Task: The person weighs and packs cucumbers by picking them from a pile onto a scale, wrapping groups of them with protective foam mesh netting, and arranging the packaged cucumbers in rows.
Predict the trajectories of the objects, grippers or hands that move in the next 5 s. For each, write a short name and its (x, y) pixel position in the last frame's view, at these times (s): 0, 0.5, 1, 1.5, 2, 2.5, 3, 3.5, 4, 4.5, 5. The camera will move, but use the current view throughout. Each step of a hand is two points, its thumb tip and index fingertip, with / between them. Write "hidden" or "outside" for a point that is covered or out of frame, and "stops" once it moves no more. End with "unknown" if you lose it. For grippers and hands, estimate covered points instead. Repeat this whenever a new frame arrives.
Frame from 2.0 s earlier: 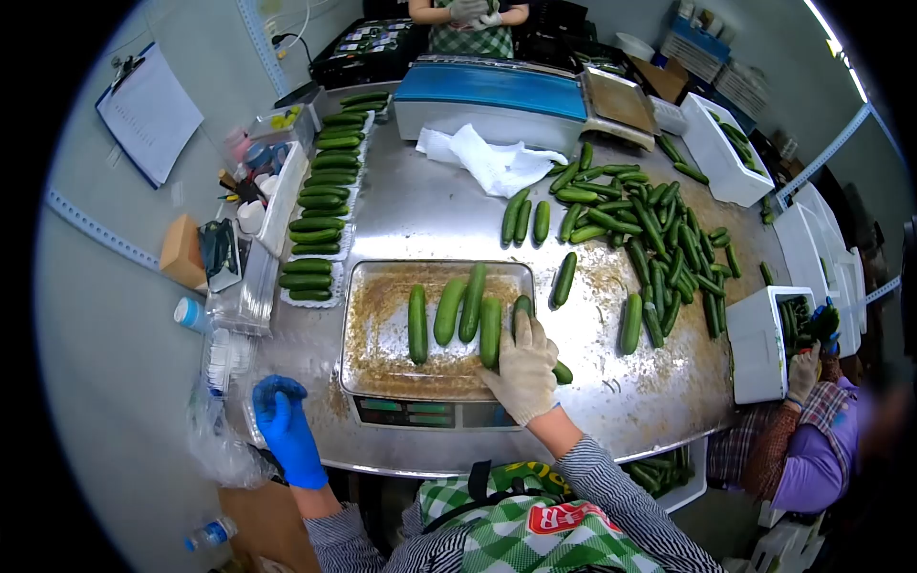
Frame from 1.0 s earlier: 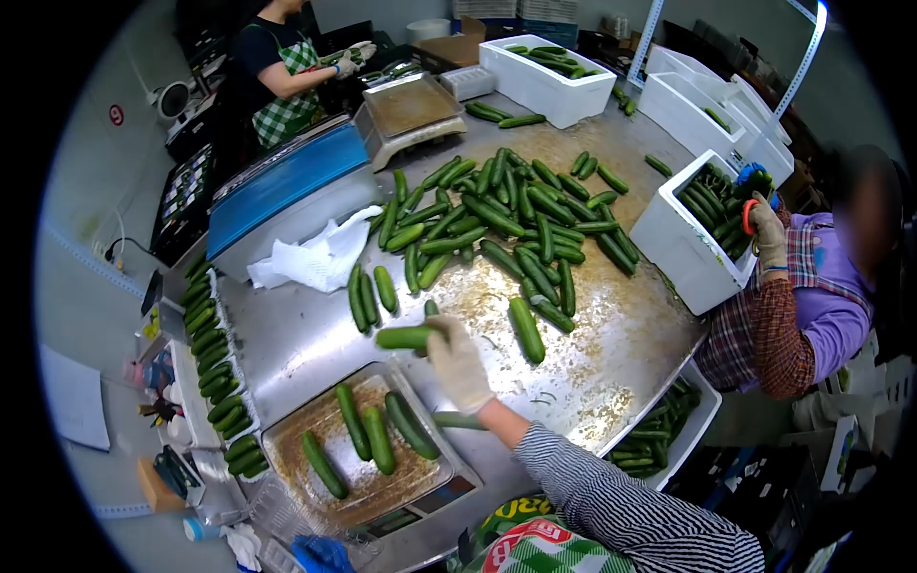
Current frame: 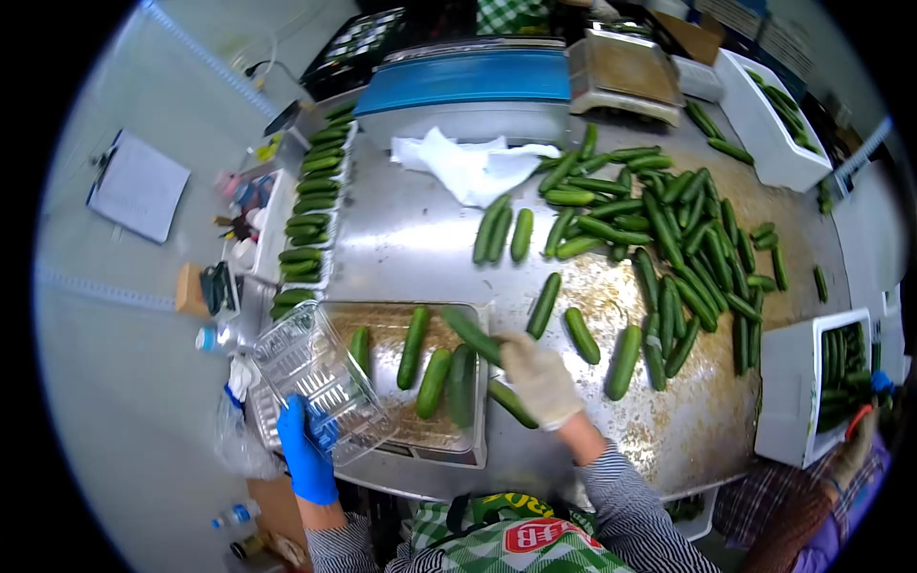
long green cucumber: (413, 347) (413, 347) (413, 347) (413, 347) (413, 347) (413, 347) (413, 347) (413, 347) (399, 335) (394, 369) (394, 369)
thick light green cucumber: (433, 382) (433, 382) (433, 382) (433, 382) (433, 382) (433, 382) (433, 382) (411, 358) (414, 361) stops
dark green cucumber: (461, 385) (461, 385) (461, 385) (461, 385) (461, 385) (461, 385) (461, 385) (461, 385) (461, 385) (461, 385) (445, 344)
slender curved dark cucumber: (474, 337) (351, 361) stops
clear plastic tray: (324, 381) (288, 419) (348, 445) (468, 448) (362, 475) (358, 491) (370, 512) (297, 462) (289, 443) (263, 427) (264, 422)
white foam mesh net: hidden hidden (516, 134) (518, 466) (375, 471) (361, 484) (372, 508) (294, 459) (284, 441) (262, 424) (261, 418)
left hand: (291, 398)/(300, 414) (268, 431)/(278, 426) (351, 467)/(350, 448) (453, 477)/(456, 471) (398, 529)/(400, 519) (376, 526)/(377, 520) (384, 543)/(391, 531) (304, 494)/(296, 482) (290, 473)/(279, 460) (270, 460)/(260, 448) (268, 455)/(257, 443)
right hand: (504, 353)/(509, 334) (460, 277)/(462, 272) (524, 154)/(525, 144) (575, 435)/(564, 413) (388, 506)/(369, 492) (380, 535)/(349, 502) (385, 546)/(361, 505) (380, 385)/(412, 347) (379, 340)/(410, 317) (377, 436)/(395, 411) (437, 381)/(447, 356)

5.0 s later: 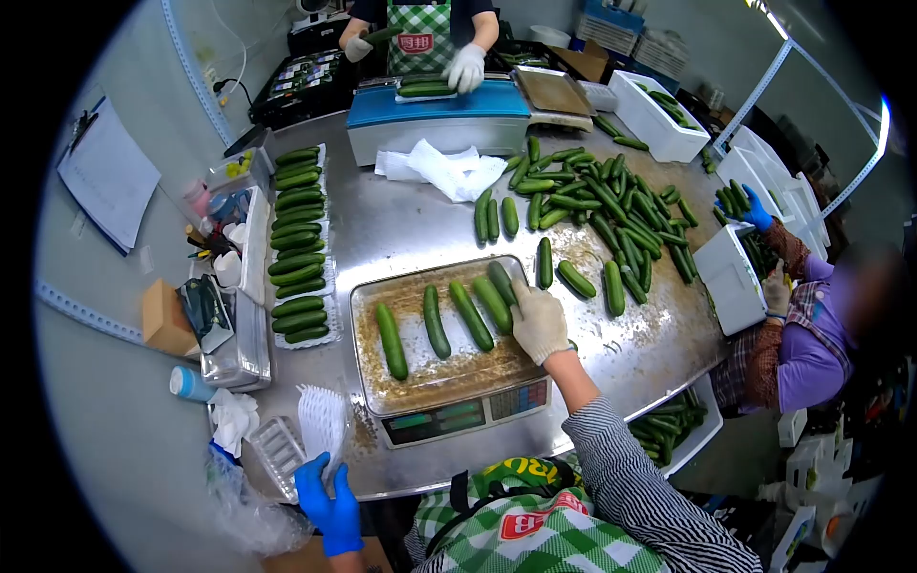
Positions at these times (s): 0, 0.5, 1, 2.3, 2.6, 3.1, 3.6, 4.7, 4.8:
long green cucumber: (471, 315) (466, 316) (546, 264) (487, 367) (475, 358) (483, 351) (488, 359) stops
thick light green cucumber: (493, 305) (476, 302) (555, 261) (488, 348) (475, 342) stops
dark green cucumber: (504, 285) (488, 286) (524, 238) (469, 317) stops
clear plastic tray: (328, 427) (397, 424) (495, 332) (474, 341) (465, 341) (477, 342) stops
white foam mesh net: (322, 424) (393, 421) (495, 326) (465, 336) (460, 334) (477, 334) stops
left hand: (341, 472)/(325, 460) (399, 467)/(402, 450) (498, 373)/(503, 356) (465, 382)/(471, 366) (467, 380)/(463, 363) (463, 381)/(463, 368) (464, 386)/(466, 374) (477, 365)/(442, 343) (479, 364)/(442, 343)
right hand: (516, 308)/(519, 284) (481, 340)/(496, 275) (556, 303)/(541, 233) (491, 332)/(482, 308) (499, 371)/(488, 332) (513, 370)/(504, 345) (521, 364)/(522, 335) (505, 332)/(513, 321) (502, 329)/(511, 319)

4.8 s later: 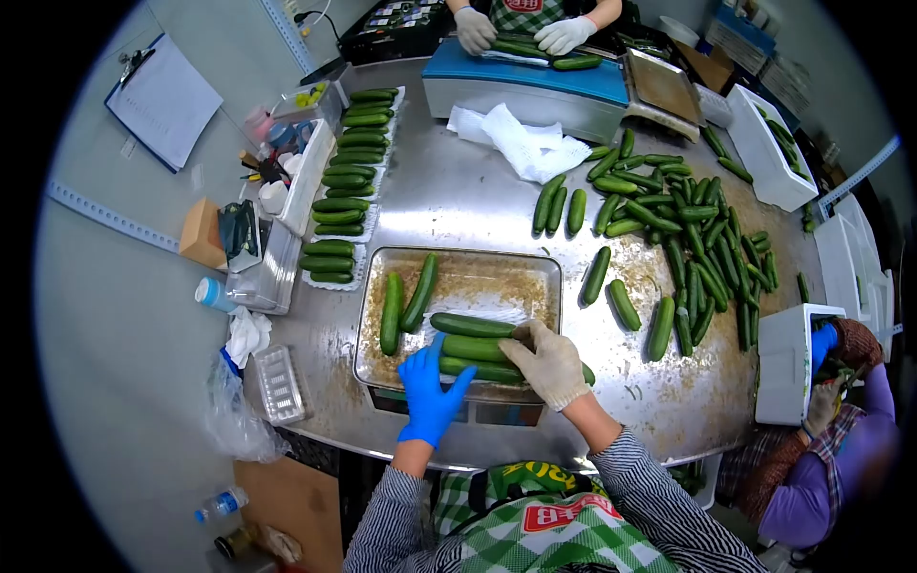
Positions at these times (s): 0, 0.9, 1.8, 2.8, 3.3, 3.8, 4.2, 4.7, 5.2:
green cucumber: (391, 314) (391, 314) (391, 314) (391, 314) (393, 306) (377, 325) (429, 376) (473, 346) (519, 312)
slender curved dark cucumber: (420, 292) (420, 292) (420, 292) (420, 292) (413, 298) (389, 319) (417, 397) (460, 475) (505, 330)
left hand: (472, 370)/(441, 336) (474, 375)/(443, 337) (435, 340)/(432, 318) (446, 339)/(440, 317) (413, 333)/(381, 300) (403, 358)/(385, 323) (436, 421)/(416, 379) (467, 434)/(487, 422) (465, 333)/(435, 343)
right hand: (504, 346)/(522, 336) (488, 354)/(524, 306) (500, 326)/(509, 311) (500, 349)/(516, 328) (455, 376)/(444, 358) (413, 373)/(436, 335) (432, 432)/(448, 386) (488, 471)/(465, 410) (502, 348)/(530, 298)

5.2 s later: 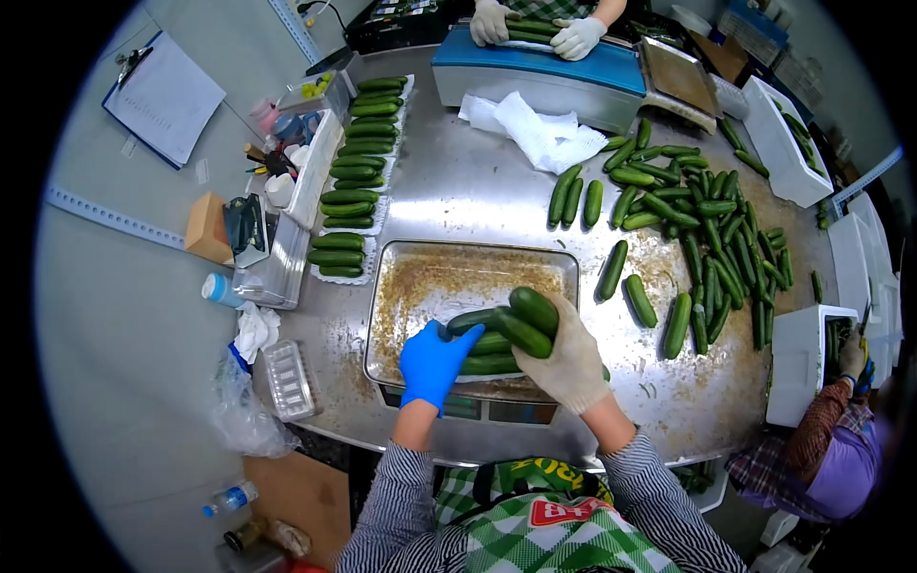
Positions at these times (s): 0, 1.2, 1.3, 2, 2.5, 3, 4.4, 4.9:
green cucumber: (536, 311) (478, 327) (485, 323) (487, 333) (483, 338) (483, 335) (303, 304) (314, 307)
long green cucumber: (489, 364) (489, 364) (482, 378) (481, 393) (486, 390) (475, 381) (295, 338) (315, 337)
slender curved dark cucumber: (521, 332) (478, 357) (486, 355) (487, 363) (486, 362) (476, 359) (298, 322) (315, 323)
clear plastic tray: (484, 357) (479, 354) (486, 354) (488, 361) (488, 359) (478, 355) (305, 323) (318, 324)
white foam mesh net: (484, 358) (473, 348) (480, 351) (484, 354) (486, 356) (477, 349) (296, 323) (309, 317)
left hand: (479, 331)/(448, 341) (435, 347)/(439, 327) (433, 341)/(438, 321) (452, 341)/(451, 329) (439, 336)/(452, 320) (471, 387)/(430, 316) (305, 345)/(291, 309) (330, 350)/(293, 305)
right hand: (518, 349)/(548, 297) (510, 349)/(516, 296) (529, 340)/(535, 299) (507, 368)/(515, 344) (521, 344)/(521, 318) (509, 345)/(542, 302) (294, 310)/(317, 287) (319, 315)/(341, 295)

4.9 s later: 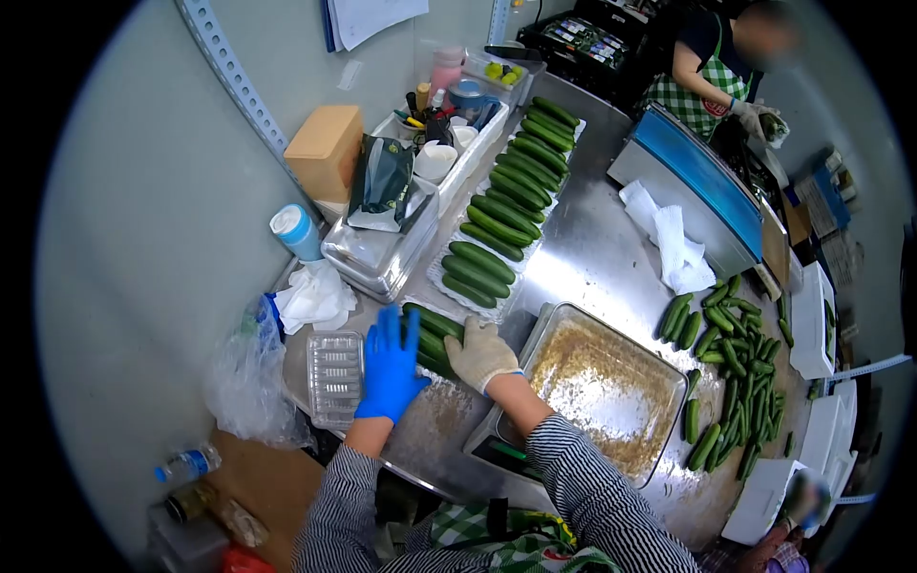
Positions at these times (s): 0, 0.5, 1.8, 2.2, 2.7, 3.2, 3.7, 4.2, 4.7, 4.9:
green cucumber: (434, 322) (457, 315) (498, 222) (505, 217) stops
long green cucumber: (430, 361) (451, 349) (491, 245) stops
slender curved dark cucumber: (431, 342) (452, 334) (494, 233) (502, 232) (496, 227) stops
clear plastic tray: (430, 342) (452, 335) (494, 237) stops
white foam mesh net: (433, 335) (455, 334) (498, 241) (508, 238) hidden hidden hidden hidden hidden hidden
bunch of dark green cucumbers: hidden hidden hidden hidden hidden hidden (767, 384) (747, 395) (754, 402) (760, 393)
left hand: (429, 376)/(414, 310) (445, 357)/(451, 299) (496, 259)/(503, 199) (492, 267)/(517, 212) (717, 390)/(717, 371) (724, 407)/(708, 397) (755, 379)/(749, 378) (742, 391)/(737, 388) (743, 395)/(731, 388) (753, 379)/(745, 381)
right hand: (449, 340)/(475, 325) (574, 374)/(590, 342) (636, 430)/(647, 407) (724, 435)/(734, 427) (752, 397)/(753, 400) (774, 357)/(785, 353) (768, 396)/(776, 379) (753, 398)/(772, 383) (760, 412)/(769, 389) (778, 362)/(780, 362)

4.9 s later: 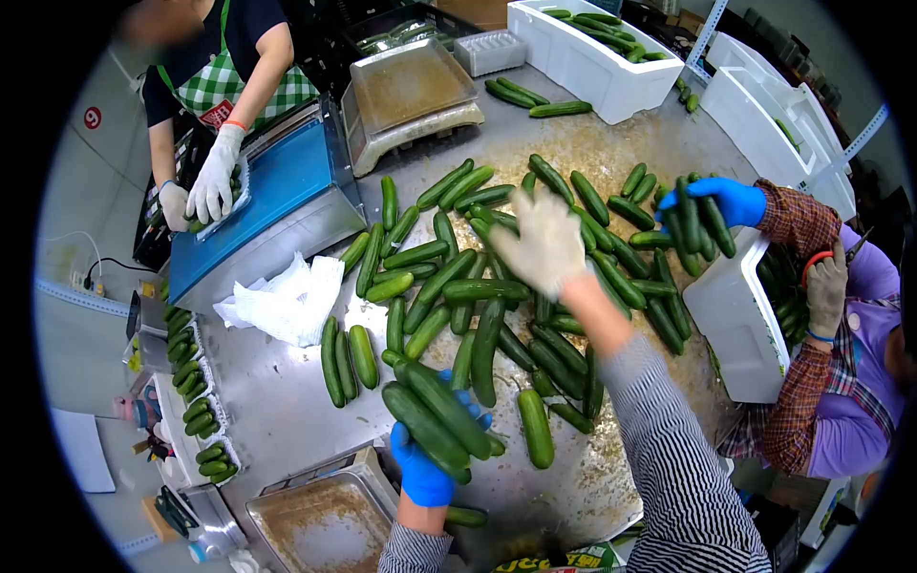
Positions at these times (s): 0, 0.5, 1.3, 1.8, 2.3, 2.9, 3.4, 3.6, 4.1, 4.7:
bunch of dark green cucumbers: (436, 415) (357, 490) (328, 550) stops
green cucumber: hidden (484, 210) (397, 529) (454, 565) (436, 571) (348, 516) (313, 524) (308, 523) (346, 538) (346, 538)
left hand: (389, 425)/(438, 376) (319, 494)/(354, 459) (298, 553)/(283, 544) outside outside outside outside outside outside outside
right hand: (497, 245)/(517, 224) (471, 236)/(501, 202) (370, 564)/(374, 540) outside outside (332, 560)/(333, 533) (317, 556)/(303, 530) (315, 557)/(308, 526) (481, 450)/(502, 415) (411, 396)/(425, 379)

